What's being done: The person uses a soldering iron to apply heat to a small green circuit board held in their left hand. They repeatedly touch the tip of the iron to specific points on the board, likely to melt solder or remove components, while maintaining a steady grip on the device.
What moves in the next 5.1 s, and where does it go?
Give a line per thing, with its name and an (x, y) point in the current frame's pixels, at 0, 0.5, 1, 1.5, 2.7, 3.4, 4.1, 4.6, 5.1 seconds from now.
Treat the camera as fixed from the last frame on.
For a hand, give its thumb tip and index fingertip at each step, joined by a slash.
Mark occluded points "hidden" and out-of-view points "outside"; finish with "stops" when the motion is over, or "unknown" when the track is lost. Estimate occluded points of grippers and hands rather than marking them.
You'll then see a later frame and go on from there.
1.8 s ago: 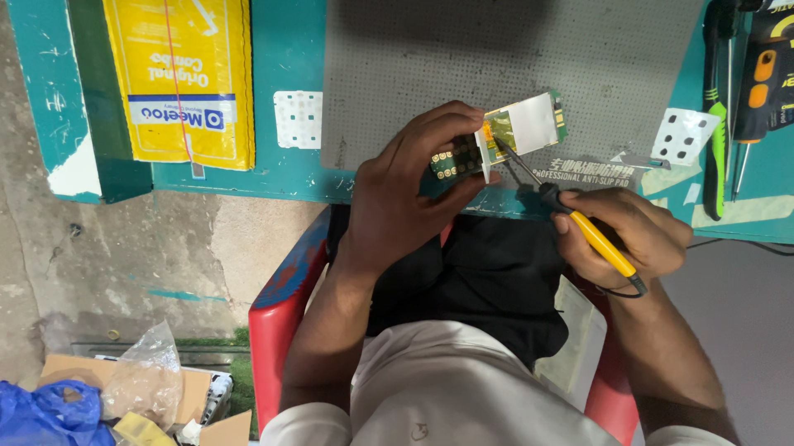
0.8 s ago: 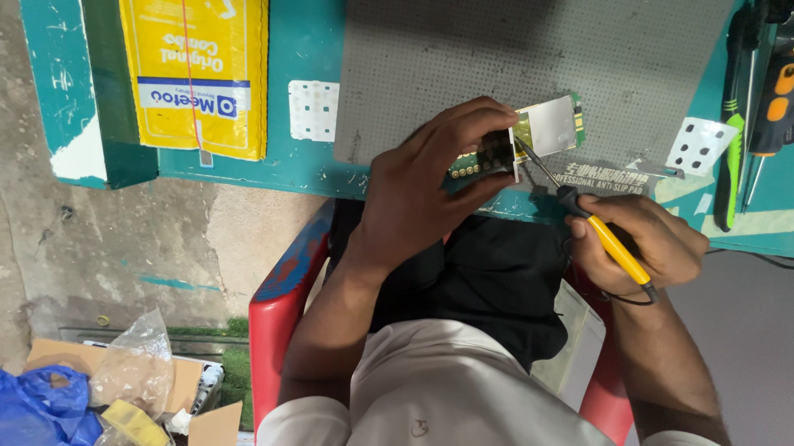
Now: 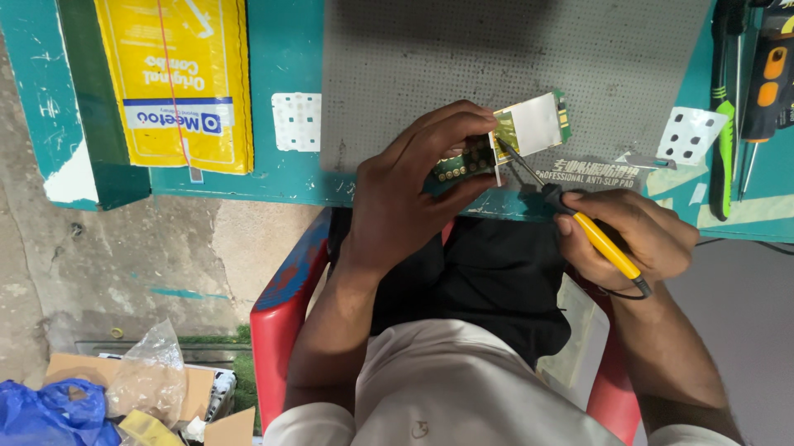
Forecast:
yellow-handled soldering iron: (576, 217) (577, 218) (579, 217) (578, 218) (596, 217) (576, 225) (565, 221) stops
green circuit board with attached screen: (502, 138) (502, 138) (502, 138) hidden (505, 137) (519, 109) (513, 109) (507, 114) (507, 113)
right hand: (561, 207)/(580, 192) (563, 208)/(581, 194) (563, 207)/(583, 192) (564, 207)/(582, 195) (573, 208)/(601, 187) (559, 209)/(582, 199) (548, 204)/(570, 199) stops

